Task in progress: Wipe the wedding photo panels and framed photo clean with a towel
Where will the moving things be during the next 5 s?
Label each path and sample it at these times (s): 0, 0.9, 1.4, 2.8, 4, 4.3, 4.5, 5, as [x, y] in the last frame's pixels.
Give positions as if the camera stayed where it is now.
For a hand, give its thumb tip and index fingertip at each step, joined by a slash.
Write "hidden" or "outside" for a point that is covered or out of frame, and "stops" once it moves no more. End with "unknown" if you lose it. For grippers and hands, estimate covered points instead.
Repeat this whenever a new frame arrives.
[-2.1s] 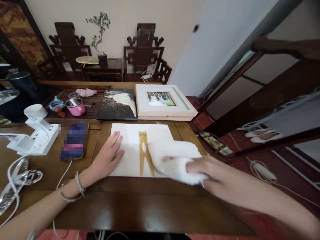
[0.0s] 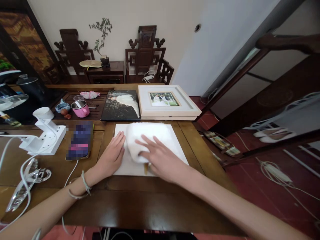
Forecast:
white fluffy towel: [149, 141] [145, 140] [151, 138] [170, 129] [184, 159] [172, 132] [180, 149] [172, 136]
left hand: [124, 149]/[129, 136] [121, 143]/[122, 130] [126, 149]/[129, 136] [126, 150]/[131, 137] unknown
right hand: [154, 162]/[138, 158] [140, 161]/[130, 158] [157, 155]/[142, 154] [182, 144]/[171, 147] [210, 182]/[188, 180] [179, 149]/[162, 147] [194, 171]/[175, 170] [185, 153]/[170, 154]

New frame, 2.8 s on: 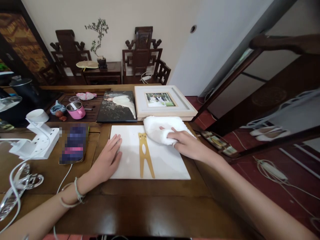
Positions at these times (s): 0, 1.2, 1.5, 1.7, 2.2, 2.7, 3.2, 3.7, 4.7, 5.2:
white fluffy towel: [166, 130] [179, 162] [168, 134] [176, 151] [167, 138] [186, 172] [163, 138] [154, 145] [145, 140] [148, 147]
right hand: [178, 146]/[167, 149] [206, 185]/[184, 183] [175, 151]/[158, 149] [190, 173]/[171, 173] [181, 155]/[166, 156] [210, 198]/[194, 198] [158, 154]/[148, 153] [155, 166]/[142, 162] [145, 164]/[135, 160] [150, 169]/[135, 164]

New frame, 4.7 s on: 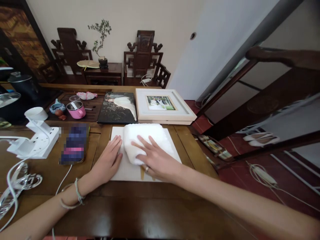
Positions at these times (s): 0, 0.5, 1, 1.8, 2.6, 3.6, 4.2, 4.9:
white fluffy towel: [146, 142] [150, 149] [148, 169] [146, 142] [139, 155] [159, 137] [179, 164] [171, 145]
left hand: [122, 154]/[125, 140] [122, 154]/[125, 140] [121, 152]/[127, 140] [120, 152]/[125, 140] [115, 146]/[118, 133] [123, 156]/[124, 143] [125, 157]/[125, 140] [125, 158]/[126, 141]
right hand: [146, 166]/[136, 162] [151, 171]/[136, 166] [157, 189]/[141, 190] [149, 163]/[134, 157] [135, 177]/[127, 177] [169, 147]/[159, 148] [201, 179]/[178, 182] unknown

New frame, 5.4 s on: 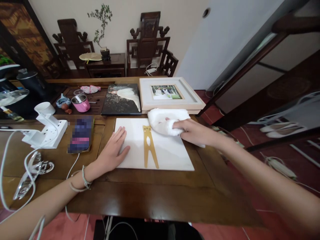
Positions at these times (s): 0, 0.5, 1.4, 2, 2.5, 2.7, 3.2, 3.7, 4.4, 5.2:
white fluffy towel: [170, 123] [165, 125] [156, 129] [153, 138] [157, 170] [151, 144] [150, 168] [134, 124] [174, 131] [185, 159]

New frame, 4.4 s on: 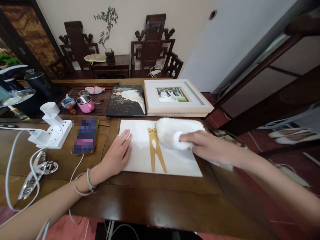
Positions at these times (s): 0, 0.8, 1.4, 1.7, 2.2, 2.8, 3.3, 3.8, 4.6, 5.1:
white fluffy towel: [181, 135] [193, 164] [187, 145] [190, 155] [173, 145] [178, 145] [169, 128] [159, 155] [159, 145] [151, 170]
right hand: [194, 148]/[178, 145] [216, 184]/[191, 186] [192, 162]/[178, 160] [208, 175]/[185, 170] [182, 161]/[172, 163] [185, 165]/[177, 170] [168, 145]/[156, 141] [165, 178]/[147, 173] [162, 173]/[144, 167] [147, 197]/[134, 193]

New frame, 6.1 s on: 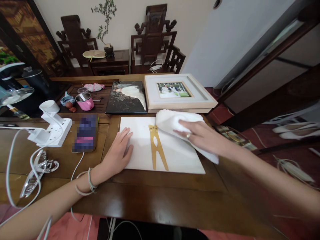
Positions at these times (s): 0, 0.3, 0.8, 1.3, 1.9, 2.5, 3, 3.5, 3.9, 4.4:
white fluffy towel: [182, 127] [192, 152] [180, 126] [191, 144] [185, 149] [173, 161] [165, 141] [159, 137] [164, 169] [157, 131]
right hand: [180, 133]/[174, 136] [211, 172]/[194, 166] [183, 137]/[181, 138] [204, 154]/[187, 147] [194, 164]/[182, 162] [172, 183]/[156, 177] [163, 163]/[149, 158] [162, 158]/[149, 155] [165, 195]/[149, 189] [157, 150]/[143, 148]

